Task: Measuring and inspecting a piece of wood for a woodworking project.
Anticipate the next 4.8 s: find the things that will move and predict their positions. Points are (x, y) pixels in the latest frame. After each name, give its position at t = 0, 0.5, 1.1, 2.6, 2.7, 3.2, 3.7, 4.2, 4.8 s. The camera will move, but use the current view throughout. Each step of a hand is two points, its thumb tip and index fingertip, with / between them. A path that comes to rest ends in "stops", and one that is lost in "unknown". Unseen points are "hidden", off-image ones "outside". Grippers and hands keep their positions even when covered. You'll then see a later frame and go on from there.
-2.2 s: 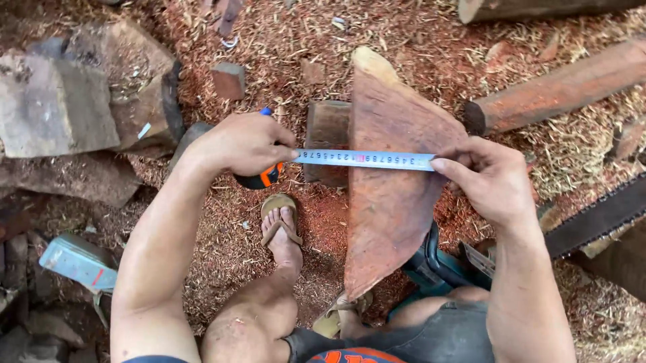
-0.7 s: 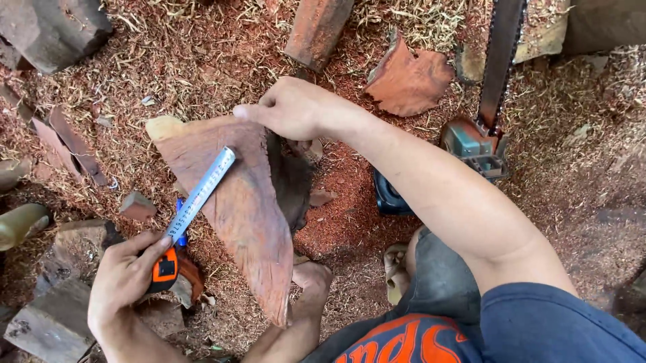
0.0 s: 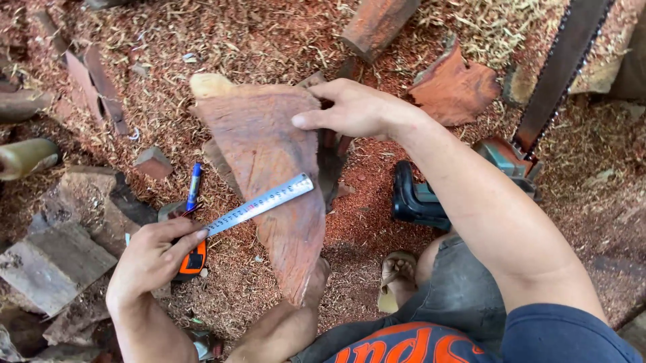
triangular reddish wood chunk: (273, 166) (278, 165) (281, 165) (199, 201) (193, 211) (277, 189) (328, 197) (322, 188) (321, 183)
orange and black tape measure: (192, 258) (190, 236) (194, 233) (201, 231) (22, 229) (186, 249) (217, 276) (245, 282) (246, 282)
left hand: (201, 236)/(199, 232) (192, 212)/(193, 210) (199, 209)/(209, 204) (161, 217)/(157, 188) (160, 223)/(155, 191) (214, 266)/(201, 227) (230, 254)/(224, 244) (250, 266)/(246, 260) (251, 263)/(249, 260)
right hand: (298, 123)/(296, 110) (316, 98)/(312, 89) (325, 150)/(315, 88) (276, 208)/(221, 215) (273, 210)/(227, 223) (350, 201)/(329, 150) (359, 196)/(341, 146) (360, 190)/(342, 152) (359, 191)/(341, 152)

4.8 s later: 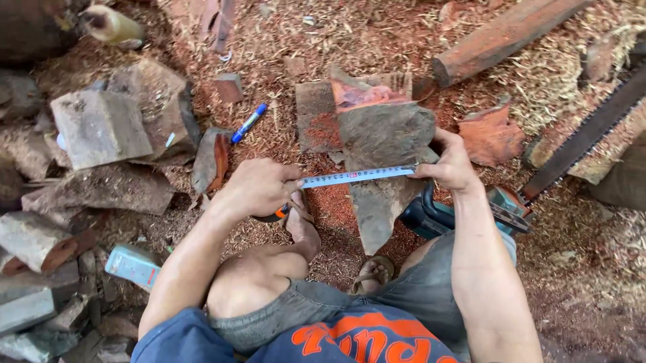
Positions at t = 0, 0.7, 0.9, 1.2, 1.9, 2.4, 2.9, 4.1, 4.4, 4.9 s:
triangular reddish wood chunk: (384, 151) (374, 151) (373, 145) (362, 134) (394, 122) (409, 103) (412, 101) (405, 112) stops
orange and black tape measure: (275, 210) (273, 197) (243, 167) (228, 164) (281, 163) (281, 163) (281, 163) (310, 196) (340, 213) (308, 214)
left hand: (302, 185)/(297, 185) (297, 177)/(289, 177) (254, 137)/(259, 142) (238, 141)/(217, 133) (379, 135)/(356, 70) (384, 110)/(373, 63) (392, 111)/(388, 64) (309, 211)/(320, 171) (336, 233)/(361, 175) (313, 240)/(319, 199)
right hand: (412, 172)/(411, 134) (409, 170)/(409, 124) (397, 176)/(406, 135) (383, 184)/(400, 123) (401, 165)/(436, 111) (438, 111)/(432, 103) (444, 111)/(439, 106) (336, 225)/(334, 197) (332, 223)/(338, 191) (362, 219)/(359, 197)

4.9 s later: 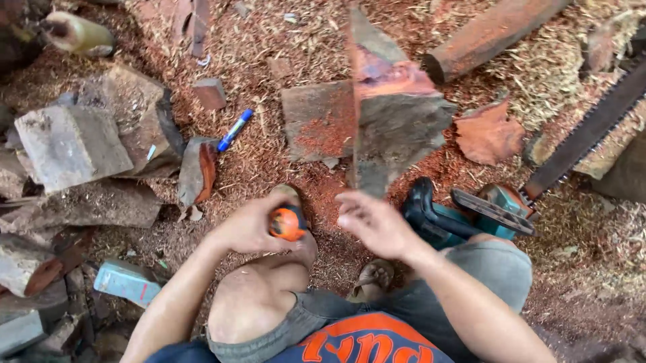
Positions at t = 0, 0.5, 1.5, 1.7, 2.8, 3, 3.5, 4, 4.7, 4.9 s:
triangular reddish wood chunk: (394, 111) (394, 111) (394, 111) (394, 111) (394, 111) (394, 111) (394, 111) (359, 121) (381, 133) (378, 133)
orange and black tape measure: (287, 223) (323, 222) (312, 207) (323, 200) (279, 179) (279, 179) (298, 169) (262, 148) (307, 188) (297, 187)
left hand: (293, 250)/(297, 206) (327, 241)/(325, 208) (316, 221)/(303, 183) (337, 235)/(331, 157) (299, 156)/(290, 161) (298, 155)/(292, 160) (286, 162)/(285, 166) (268, 124)/(266, 125) (322, 162)/(320, 161) (310, 160)/(311, 168)
right hand: (342, 223)/(339, 199) (332, 220)/(327, 213) (315, 203)/(307, 190) (312, 217)/(320, 187) (411, 142)/(414, 135) (411, 141)/(414, 134) (415, 150)/(417, 140) (399, 128)/(398, 84) (417, 142)/(414, 125) (417, 141)/(413, 128)

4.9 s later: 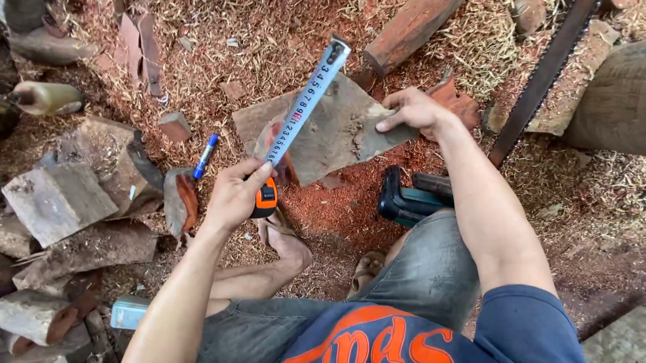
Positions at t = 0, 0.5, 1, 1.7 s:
orange and black tape measure: (263, 197) (207, 178) (175, 182) (216, 160)
left hand: (270, 168)/(275, 176) (216, 150)/(216, 149) (190, 174)/(161, 167) (449, 266)/(424, 226)
right hand: (380, 129)/(376, 116) (375, 128)/(372, 117) (518, 146)/(520, 143) (306, 353)/(318, 347)

